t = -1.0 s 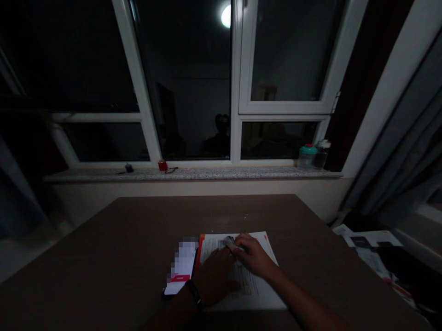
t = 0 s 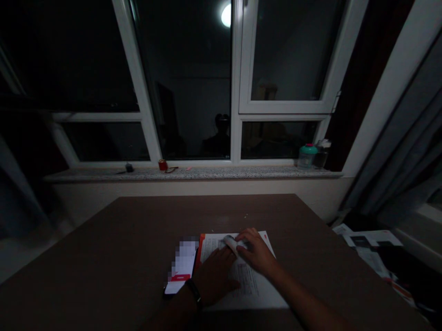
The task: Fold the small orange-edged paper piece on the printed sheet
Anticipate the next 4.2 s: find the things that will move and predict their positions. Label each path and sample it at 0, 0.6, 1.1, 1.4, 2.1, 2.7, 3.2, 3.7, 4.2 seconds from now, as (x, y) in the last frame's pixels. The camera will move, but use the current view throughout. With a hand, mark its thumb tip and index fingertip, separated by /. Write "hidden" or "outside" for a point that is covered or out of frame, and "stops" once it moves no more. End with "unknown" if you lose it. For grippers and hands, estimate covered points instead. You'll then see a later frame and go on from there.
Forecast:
left hand: (239, 287)/(242, 255) (238, 289)/(240, 256) (241, 301)/(241, 257) (243, 299)/(242, 260) (222, 255)/(229, 242) (227, 257)/(231, 252) (227, 259)/(233, 256) (226, 266)/(236, 253) (229, 269)/(234, 252)
right hand: (239, 247)/(237, 245) (243, 252)/(240, 252) (243, 255)/(240, 251) (243, 251)/(240, 252) (246, 251)/(239, 253) (238, 261)/(235, 249) (239, 264)/(235, 259) (249, 270)/(240, 272) (244, 245)/(242, 249)

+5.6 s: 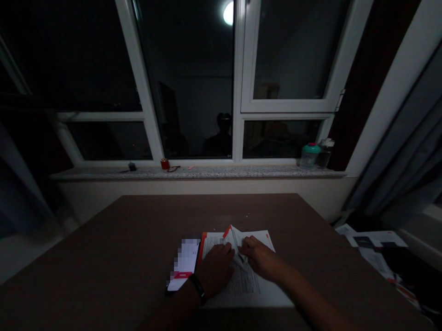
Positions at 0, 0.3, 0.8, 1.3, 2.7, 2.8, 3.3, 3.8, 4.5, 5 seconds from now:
left hand: (231, 270)/(237, 258) (229, 265)/(235, 254) (230, 277)/(239, 259) (233, 295)/(239, 260) (233, 286)/(240, 262) (233, 289)/(240, 262) (233, 285)/(239, 262) (230, 270)/(235, 249) (230, 253)/(232, 254) (234, 269)/(233, 252)
right hand: (253, 258)/(239, 257) (254, 258)/(238, 255) (253, 261)/(237, 253) (249, 256)/(237, 252) (245, 252)/(237, 247) (246, 251)/(237, 246) (246, 254)/(237, 246) (246, 258)/(236, 250) (240, 248)/(239, 253) (241, 269)/(236, 251)

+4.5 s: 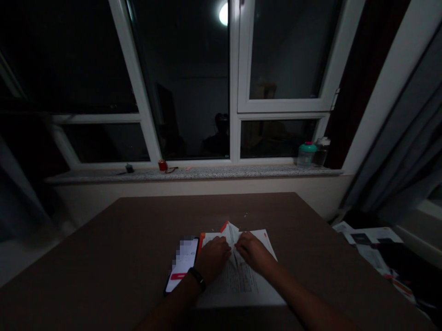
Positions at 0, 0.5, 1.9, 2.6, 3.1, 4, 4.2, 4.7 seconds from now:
left hand: (228, 253)/(230, 255) (232, 269)/(231, 252) (227, 261)/(233, 247) (227, 254)/(235, 247) (225, 259)/(234, 246) (227, 252)/(234, 249) (228, 255)/(234, 248) (232, 261)/(234, 246)
right hand: (239, 248)/(237, 253) (239, 269)/(234, 251) (240, 260)/(233, 246) (239, 252)/(232, 248) (240, 255)/(232, 251) (239, 251)/(235, 252) (238, 256)/(235, 252) (237, 263)/(234, 252)

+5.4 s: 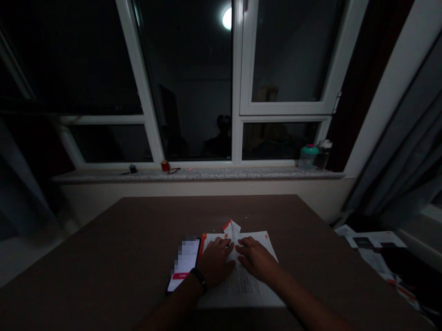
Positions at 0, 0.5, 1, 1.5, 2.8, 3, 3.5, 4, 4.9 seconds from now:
left hand: (233, 263)/(236, 247) (236, 271)/(236, 247) (240, 281)/(237, 248) (229, 266)/(235, 254) (222, 251)/(232, 256) (221, 252)/(232, 252) (228, 266)/(232, 255) (228, 268)/(233, 253) (230, 269)/(235, 252)
right hand: (241, 258)/(234, 252) (240, 269)/(235, 251) (242, 277)/(236, 250) (240, 270)/(238, 259) (244, 259)/(235, 253) (242, 250)/(235, 253) (242, 267)/(235, 256) (241, 264)/(235, 255) (240, 269)/(237, 253)

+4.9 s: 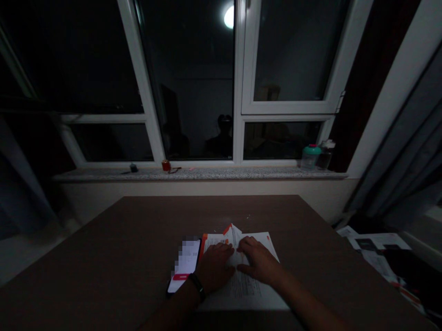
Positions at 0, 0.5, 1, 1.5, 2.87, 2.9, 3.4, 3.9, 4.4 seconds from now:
left hand: (231, 270)/(236, 253) (230, 269)/(235, 253) (229, 268)/(235, 252) (231, 265)/(231, 265) (228, 262)/(226, 259) (228, 262)/(226, 260) (228, 262)/(229, 261) (232, 271)/(236, 254) (232, 271)/(236, 252)
right hand: (241, 270)/(238, 254) (242, 270)/(238, 254) (242, 284)/(237, 254) (244, 262)/(238, 247) (244, 261)/(238, 257) (245, 261)/(238, 257) (248, 256)/(242, 248) (247, 257)/(241, 247) (248, 254)/(240, 245)

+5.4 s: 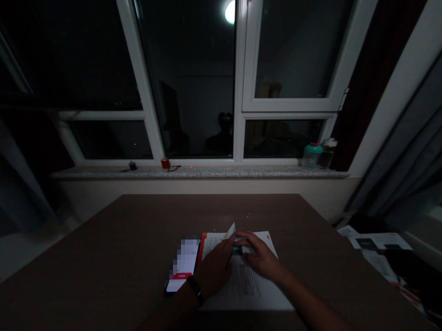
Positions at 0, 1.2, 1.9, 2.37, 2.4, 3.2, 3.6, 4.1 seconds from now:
small orange-edged folded paper: (235, 244) (233, 246) (235, 251) (237, 253) stops
left hand: (226, 264)/(237, 236) (228, 264)/(232, 252) (232, 267)/(236, 258) (227, 257)/(239, 250) (226, 258)/(239, 250) (224, 262)/(236, 254) (227, 264)/(235, 255) (238, 285)/(238, 255)
right hand: (249, 259)/(237, 236) (243, 266)/(235, 249) (242, 271)/(238, 250) (244, 258)/(238, 246) (245, 258)/(238, 246) (252, 257)/(241, 250) (250, 261)/(240, 254) (246, 276)/(238, 253)

